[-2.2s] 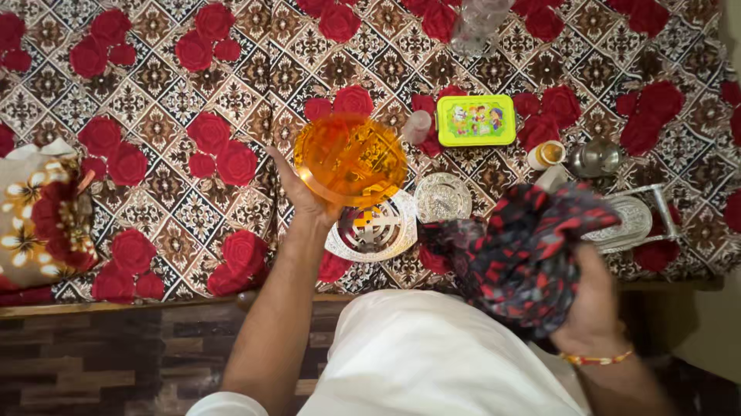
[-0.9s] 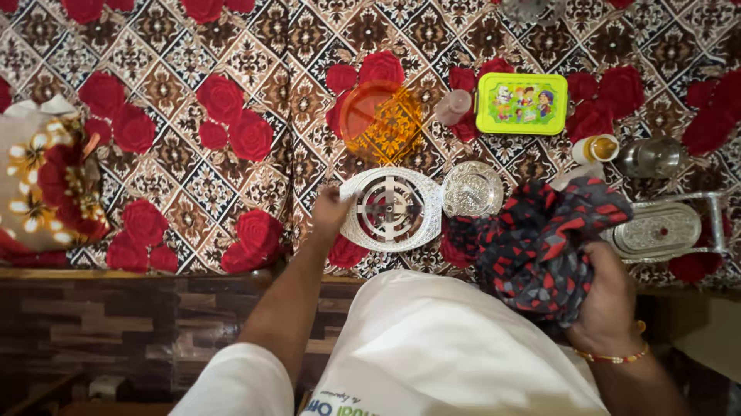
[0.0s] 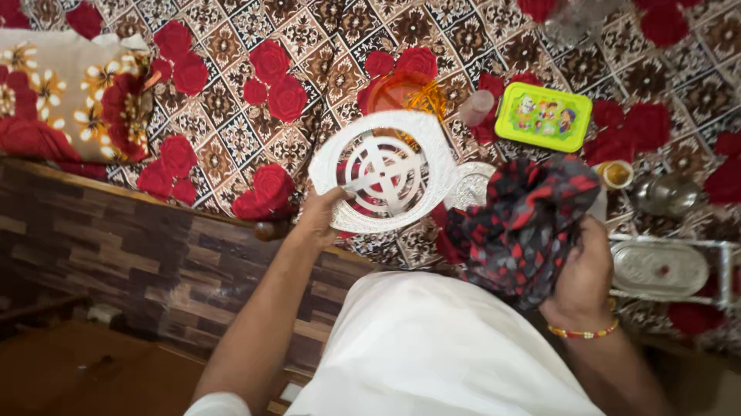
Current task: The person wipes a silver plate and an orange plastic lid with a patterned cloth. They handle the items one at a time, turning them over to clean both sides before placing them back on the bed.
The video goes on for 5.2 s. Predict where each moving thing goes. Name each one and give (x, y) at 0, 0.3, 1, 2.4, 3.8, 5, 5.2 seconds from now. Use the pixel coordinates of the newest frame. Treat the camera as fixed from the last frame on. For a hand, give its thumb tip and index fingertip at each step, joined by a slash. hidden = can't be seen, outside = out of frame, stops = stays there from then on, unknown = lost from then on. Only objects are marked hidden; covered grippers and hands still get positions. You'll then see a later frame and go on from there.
ornate silver plate with ring cutouts: (383, 172) (430, 160) (450, 180) (371, 177) (359, 157) (389, 158) (396, 160)
black, grey and red patterned cloth: (521, 229) (553, 184) (452, 181) (372, 174) (354, 226) (315, 246) (319, 239)
left hand: (352, 193)/(347, 168) (390, 194)/(390, 168) (404, 233)/(395, 194) (325, 225)/(338, 222) (300, 222)/(316, 199) (356, 235)/(353, 217) (340, 249)/(332, 219)
right hand: (582, 212)/(550, 194) (559, 208)/(554, 179) (427, 231)/(422, 220) (365, 224)/(362, 199) (358, 241)/(342, 211) (326, 269)/(304, 232) (318, 258)/(311, 213)

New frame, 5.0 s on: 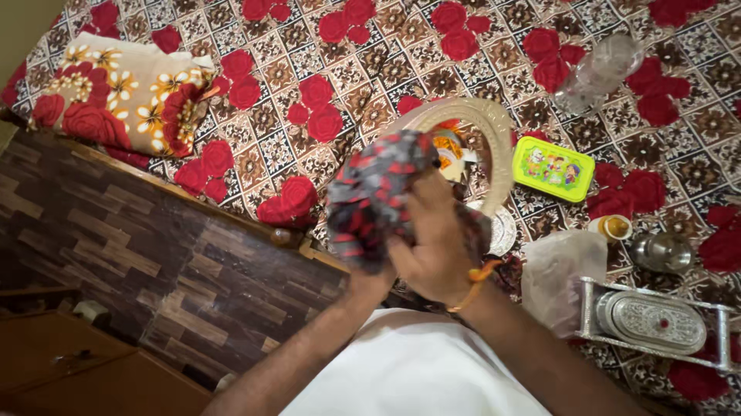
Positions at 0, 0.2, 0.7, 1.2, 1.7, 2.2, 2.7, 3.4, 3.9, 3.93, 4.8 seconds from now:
ornate silver plate with ring cutouts: (440, 173) (450, 170) (428, 183) (454, 195) (454, 205) (476, 213) (466, 201) (441, 204) (418, 174) (417, 171) (422, 212)
black, grey and red patterned cloth: (388, 202) (401, 187) (485, 187) (463, 187) (497, 185) (561, 172) (442, 238) (507, 200) (481, 212) (484, 215) (495, 196)
left hand: (401, 232)/(400, 217) (389, 235)/(385, 210) (374, 226)/(383, 201) (424, 235)/(418, 204) (413, 267)/(405, 224) (435, 293)/(425, 217) (429, 271)/(408, 233) (389, 248)/(390, 214) (365, 238)/(343, 215) (365, 238)/(343, 216) (382, 158)/(392, 153)
right hand: (389, 229)/(385, 185) (392, 209)/(404, 159) (508, 136)/(498, 131) (471, 192)/(481, 162) (494, 183)/(509, 150) (605, 163)/(555, 131) (480, 236)/(492, 187) (532, 175)/(535, 162) (506, 198)/(484, 206) (504, 200)/(482, 207) (506, 161)/(496, 160)

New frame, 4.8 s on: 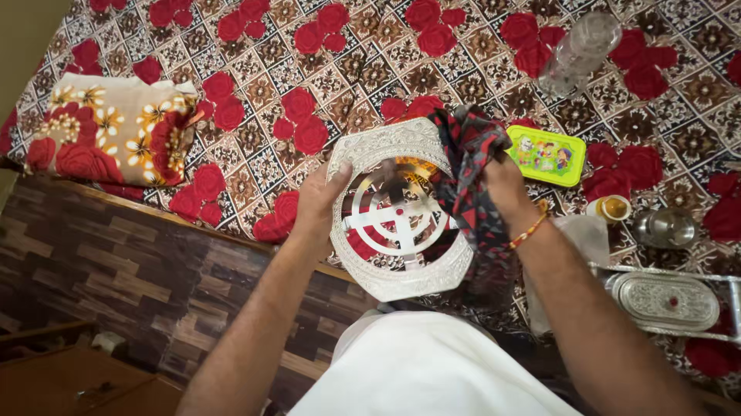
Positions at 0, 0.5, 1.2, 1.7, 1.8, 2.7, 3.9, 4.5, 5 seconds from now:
ornate silver plate with ring cutouts: (401, 210) (385, 170) (414, 216) (398, 211) (398, 211) (419, 224) (400, 137) (453, 164) (434, 181)
black, grey and red patterned cloth: (475, 185) (470, 192) (489, 188) (478, 177) (464, 178) (434, 156) (413, 226) (401, 218) (446, 170)
left hand: (348, 163)/(361, 156) (324, 148)/(337, 144) (354, 187)/(368, 175) (351, 189)/(356, 176) (351, 188)/(357, 178) (389, 216)/(387, 198) (302, 181)/(345, 163) (353, 208)/(387, 188) (374, 221)/(394, 207)
right hand: (481, 149)/(471, 149) (489, 162)/(480, 165) (502, 155)/(492, 145) (472, 201)/(488, 175) (470, 199)/(492, 170) (435, 169)/(449, 138) (434, 270)/(437, 246) (397, 259)/(406, 238) (448, 147)/(445, 115)

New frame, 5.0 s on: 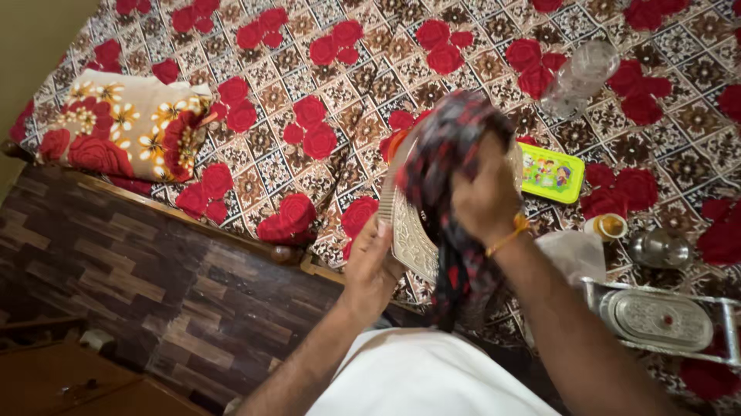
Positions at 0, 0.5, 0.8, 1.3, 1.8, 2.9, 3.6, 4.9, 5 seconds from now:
ornate silver plate with ring cutouts: (442, 194) (452, 186) (439, 221) (435, 207) (426, 200) (397, 163) (399, 166) (421, 199) (413, 188)
black, grey and red patterned cloth: (454, 185) (420, 205) (475, 187) (504, 194) (484, 207) (473, 202) (500, 197) (458, 243) (507, 240)
left hand: (382, 230)/(402, 218) (400, 259)/(393, 200) (415, 283)/(407, 233) (405, 281)/(392, 239) (369, 228)/(360, 183) (347, 189)/(352, 172) (335, 197)/(340, 174) (349, 207)/(370, 200) (337, 199)/(364, 193)
right hand: (457, 163)/(455, 133) (408, 233)/(402, 189) (476, 149)/(478, 122) (543, 127)/(520, 122) (516, 155)/(503, 158) (501, 178)/(490, 178) (535, 160)/(533, 162) (481, 243)/(474, 224) (515, 237)/(514, 213)

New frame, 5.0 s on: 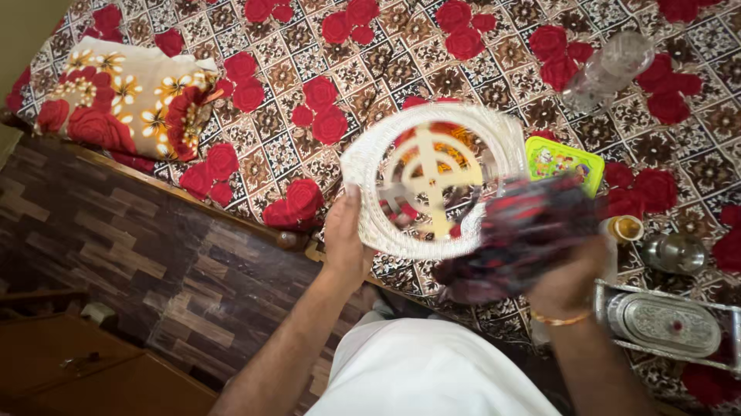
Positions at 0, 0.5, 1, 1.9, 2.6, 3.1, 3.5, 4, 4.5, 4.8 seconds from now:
ornate silver plate with ring cutouts: (433, 179) (454, 171) (436, 181) (442, 214) (446, 215) (435, 211) (440, 223) (443, 219) (428, 218) (413, 201)
black, grey and red patterned cloth: (527, 237) (513, 254) (452, 257) (439, 211) (477, 192) (519, 184) (495, 192) (481, 160) (541, 200) (543, 219)
left hand: (354, 187)/(381, 182) (386, 185)/(402, 182) (315, 193)/(407, 164) (376, 217)/(408, 208) (380, 210)/(427, 188) (366, 215)/(414, 201) (414, 248)/(410, 207) (411, 237)/(432, 197) (361, 211)/(404, 197) (337, 209)/(385, 185)
right hand: (535, 234)/(536, 209) (486, 255)/(511, 233) (451, 288)/(446, 264) (443, 244)/(449, 209) (468, 214)/(487, 176) (501, 169)/(533, 145) (465, 174)/(491, 174) (460, 180)/(477, 158) (576, 152)/(553, 158) (627, 182)/(598, 177)

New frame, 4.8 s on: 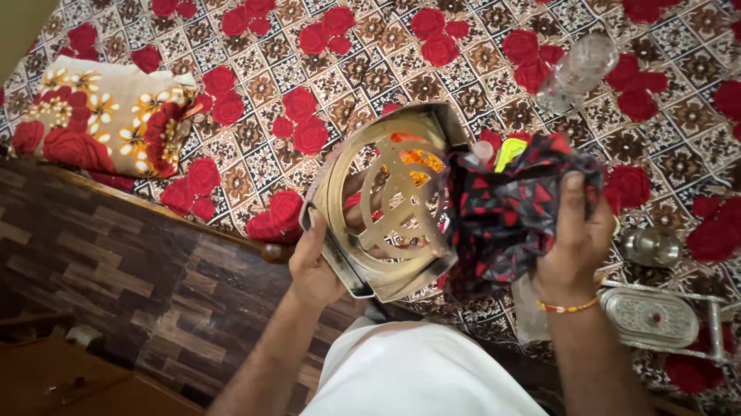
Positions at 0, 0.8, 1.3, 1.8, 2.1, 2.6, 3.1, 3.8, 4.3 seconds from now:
ornate silver plate with ring cutouts: (388, 202) (366, 198) (381, 201) (382, 170) (399, 165) (392, 151) (393, 170) (416, 183) (371, 148)
black, grey and red patterned cloth: (515, 214) (456, 196) (461, 217) (475, 229) (423, 251) (420, 255) (479, 226) (425, 241) (408, 244)
left hand: (311, 214)/(360, 188) (290, 218)/(339, 184) (308, 212)/(360, 169) (283, 210)/(337, 161) (322, 226)/(360, 154) (354, 252)/(359, 215) (290, 222)/(365, 163) (347, 229)/(401, 202) (300, 233)/(368, 192)
right hand: (591, 175)/(565, 171) (457, 189)/(469, 184) (437, 221)/(471, 219) (501, 230)/(494, 227) (402, 288)/(421, 265) (400, 289)/(406, 255) (461, 249)/(463, 248) (428, 254)/(437, 235) (410, 287)/(416, 266)

